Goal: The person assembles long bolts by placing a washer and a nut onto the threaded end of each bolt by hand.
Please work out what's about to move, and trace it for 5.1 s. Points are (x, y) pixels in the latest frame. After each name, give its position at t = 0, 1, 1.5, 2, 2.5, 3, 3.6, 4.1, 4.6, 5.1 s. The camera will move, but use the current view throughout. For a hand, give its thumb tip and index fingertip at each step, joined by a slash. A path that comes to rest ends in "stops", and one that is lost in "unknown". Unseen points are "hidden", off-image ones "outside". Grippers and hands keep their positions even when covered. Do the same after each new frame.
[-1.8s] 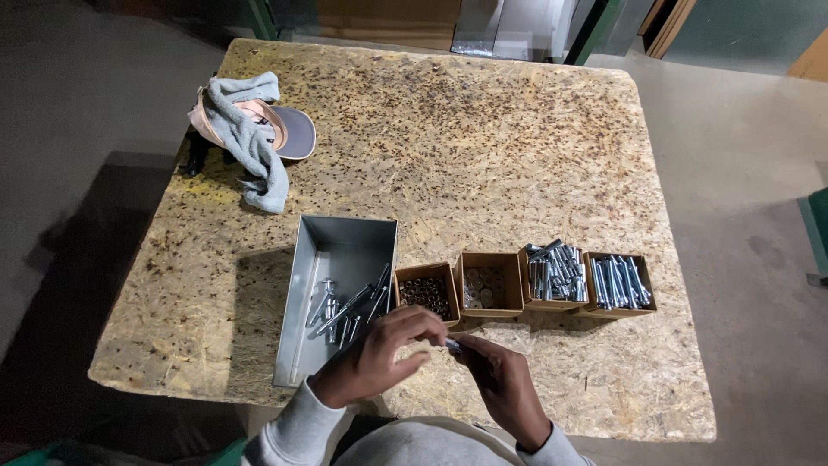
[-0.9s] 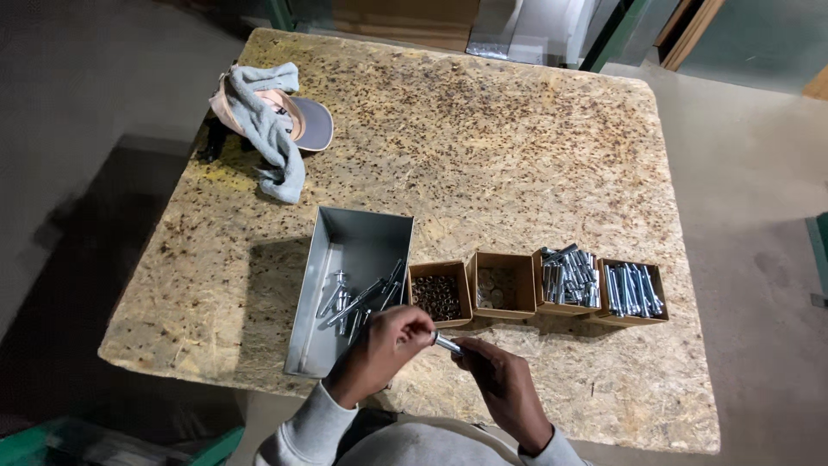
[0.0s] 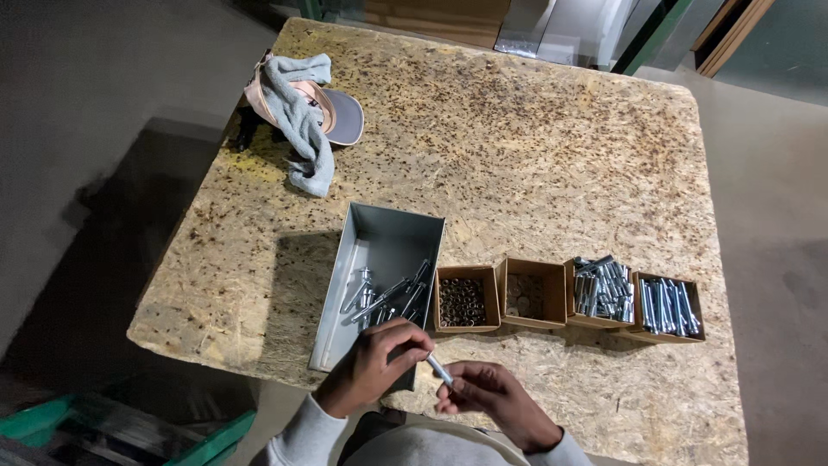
steel bolt with sleeve, washer and nut: (440, 370) (400, 290) hidden hidden hidden hidden hidden hidden hidden hidden
long steel bolt: hidden hidden hidden (663, 334) (601, 322) (585, 318) (585, 338) (579, 336) (567, 327) (563, 324)
metal sleeve: hidden hidden hidden (583, 287) (559, 285) (580, 314) hidden hidden hidden hidden
left hand: (429, 353)/(428, 350) (402, 290)/(404, 284) (588, 303)/(589, 277) (591, 291)/(585, 283) (546, 271)/(538, 264) (591, 317)/(577, 304) (504, 288)/(511, 294) (515, 285)/(517, 298) (590, 314)/(601, 301) (572, 323)/(595, 300)
right hand: (452, 381)/(437, 382) (650, 332)/(657, 316) (629, 328)/(646, 322) (646, 331)/(651, 332) (622, 345)/(628, 337) (599, 338)/(591, 329) (603, 354)/(596, 343) (594, 353)/(587, 341) (581, 347)/(577, 338) (570, 343)/(565, 331)

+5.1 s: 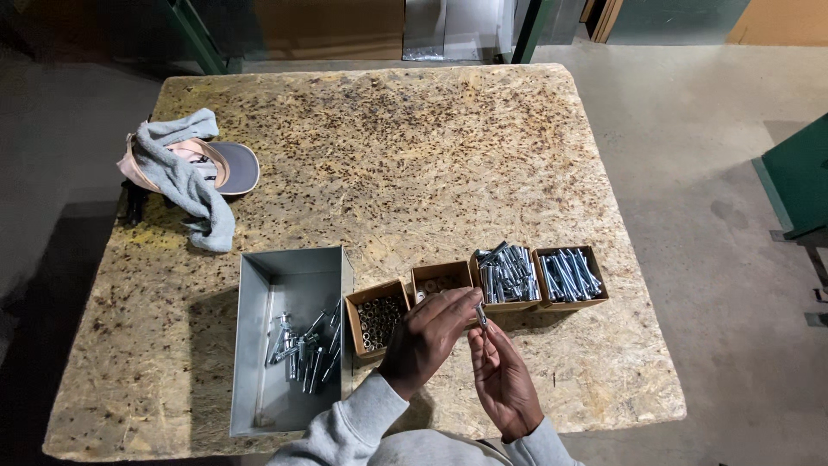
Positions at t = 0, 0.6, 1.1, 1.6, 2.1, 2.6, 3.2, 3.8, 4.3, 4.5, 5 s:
long steel bolt: (481, 316) (482, 319) (485, 326) (479, 325) (457, 334) (456, 336) (453, 335) (446, 339) (444, 346) (441, 349) (421, 337)
flat metal washer: (479, 307) (481, 310) (483, 316) (477, 316) (450, 329) hidden hidden hidden hidden hidden hidden
left hand: (470, 318)/(478, 291) (402, 306)/(397, 313) (387, 308)/(397, 312) (383, 310)/(392, 312) (436, 326)/(435, 320) (442, 330)/(442, 326) (434, 331)/(437, 323) (427, 344)/(429, 331) (418, 346)/(425, 341) (417, 348)/(422, 342) (395, 337)/(393, 325)
right hand: (490, 333)/(486, 321) (489, 338)/(482, 322) (492, 342)/(486, 327) (488, 342)/(483, 326) (477, 346)/(474, 335) (472, 345)/(470, 333) (473, 346)/(471, 334) (468, 345)/(464, 343) (464, 334)/(465, 359) (460, 341)/(465, 346) (444, 353)/(442, 337)

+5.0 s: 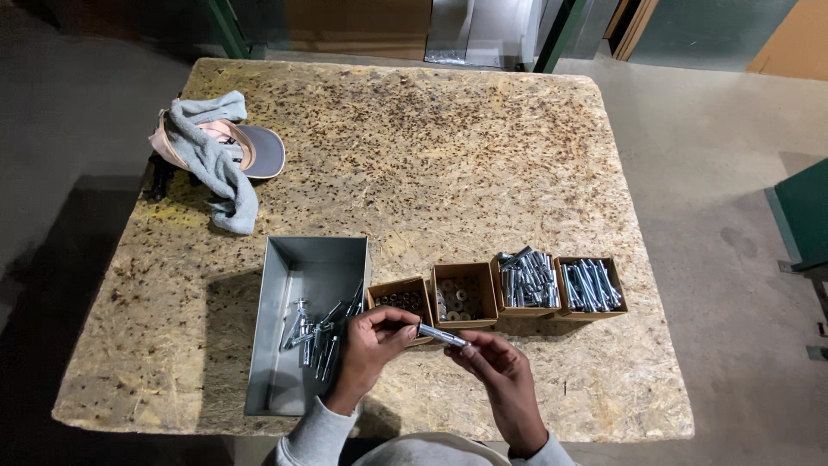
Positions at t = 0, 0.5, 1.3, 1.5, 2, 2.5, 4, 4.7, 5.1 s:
long steel bolt: (442, 335) (437, 334) (428, 342) (425, 354) (393, 360) (294, 325) hidden hidden hidden
long steel bolt: hidden hidden hidden hidden hidden hidden (556, 318) (566, 332) (553, 327)
metal sleeve: hidden hidden hidden hidden hidden hidden (509, 285) (557, 317) (548, 322)
left hand: (418, 333)/(416, 321) (413, 336)/(410, 324) (403, 346)/(401, 330) (400, 357)/(393, 326) (373, 361)/(373, 348) (302, 329)/(303, 310) (511, 279)/(498, 277) (564, 316)/(552, 305) (553, 313)/(543, 301)
right hand: (465, 352)/(462, 336) (463, 344)/(454, 354) (448, 353)/(446, 340) (450, 343)/(447, 383) (419, 359)/(410, 376) (470, 334)/(462, 330) (562, 333)/(558, 316) (566, 346)/(565, 319) (568, 338)/(564, 330)

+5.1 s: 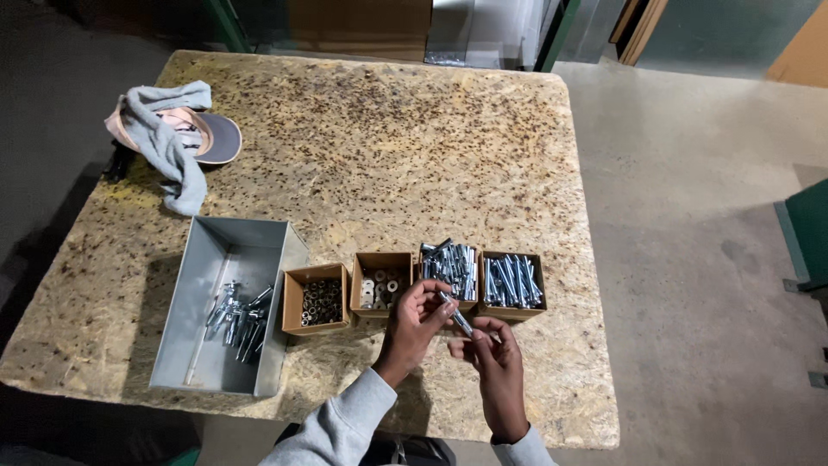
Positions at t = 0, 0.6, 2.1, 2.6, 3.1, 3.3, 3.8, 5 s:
long steel bolt: (459, 318) (457, 326) (389, 316) (393, 312) (395, 313) (393, 312) (387, 311) (374, 313)
flat metal washer: hidden hidden (373, 297) (393, 303) (395, 304) (395, 303) (387, 302) (374, 304)
left hand: (456, 304)/(451, 292) (387, 289)/(394, 292) (363, 304)/(372, 295) (336, 273)/(342, 280) (335, 303)/(343, 310) (337, 306)/(346, 306) (326, 309)/(337, 309) (340, 315)/(351, 311)
right hand: (475, 331)/(474, 324) (473, 333)/(457, 325) (395, 321)/(389, 319) (400, 319)/(392, 320) (400, 321)/(395, 325) (399, 319)/(392, 321) (392, 318)/(389, 325) (380, 320)/(376, 329)

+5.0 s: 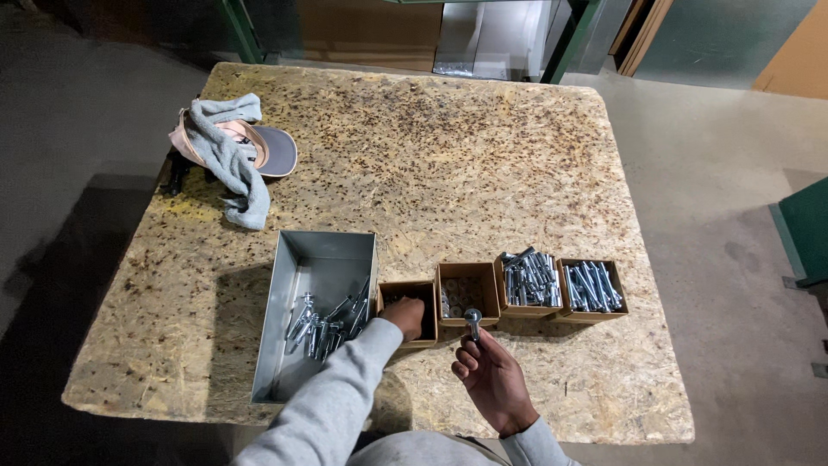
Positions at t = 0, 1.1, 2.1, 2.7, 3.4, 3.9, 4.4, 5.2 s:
long steel bolt: (474, 325) (452, 335) (441, 335) (430, 341) (408, 351) (370, 350) (372, 361) (285, 354)
left hand: (409, 327)/(416, 323) (444, 323)/(445, 320) (429, 329)/(440, 310) (413, 332)/(414, 335) (392, 357)/(393, 352) (340, 345)/(342, 340) (354, 351)/(360, 335) (478, 290)/(484, 280)
right hand: (480, 332)/(478, 341) (465, 340)/(453, 337) (454, 339)/(440, 332) (439, 342)/(428, 339) (421, 348)/(406, 347) (391, 348)/(379, 375) (386, 360)/(379, 371) (561, 311)/(577, 299)

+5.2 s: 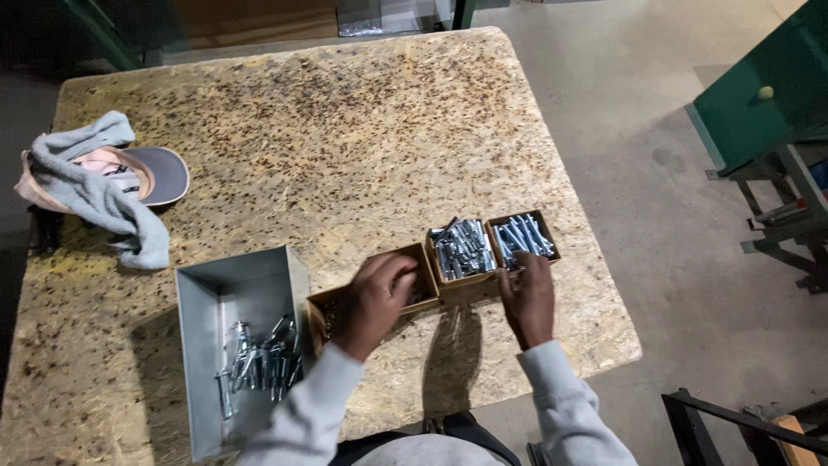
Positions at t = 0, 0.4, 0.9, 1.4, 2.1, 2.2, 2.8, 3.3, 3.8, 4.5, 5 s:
long steel bolt: hidden (505, 260) (494, 276) (463, 282) (459, 287) (475, 291) (469, 302) (458, 302) (432, 313) (430, 328) (423, 333)
metal sleeve: hidden (448, 225) (432, 233) (415, 253) hidden hidden hidden hidden hidden hidden hidden
flat metal washer: hidden hidden hidden hidden hidden hidden hidden (435, 284) (427, 304) (425, 320) (418, 324)
left hand: (412, 275)/(415, 264) (451, 232)/(451, 224) (426, 237)/(418, 216) (408, 253)/(401, 236) (440, 278)/(442, 270) (419, 278)/(418, 279) (411, 272)/(418, 273) (430, 284)/(433, 278) (403, 289)/(411, 277) (364, 302)/(374, 305) (366, 301)/(374, 303)
right hand: (501, 272)/(513, 256) (499, 266)/(506, 265) (518, 295)/(515, 288) (488, 299)/(488, 292) (470, 308)/(466, 291) (482, 311)/(480, 295) (479, 319)/(475, 303) (471, 321)/(468, 307) (441, 330)/(437, 315) (438, 340)/(432, 325) (432, 347)/(428, 331)

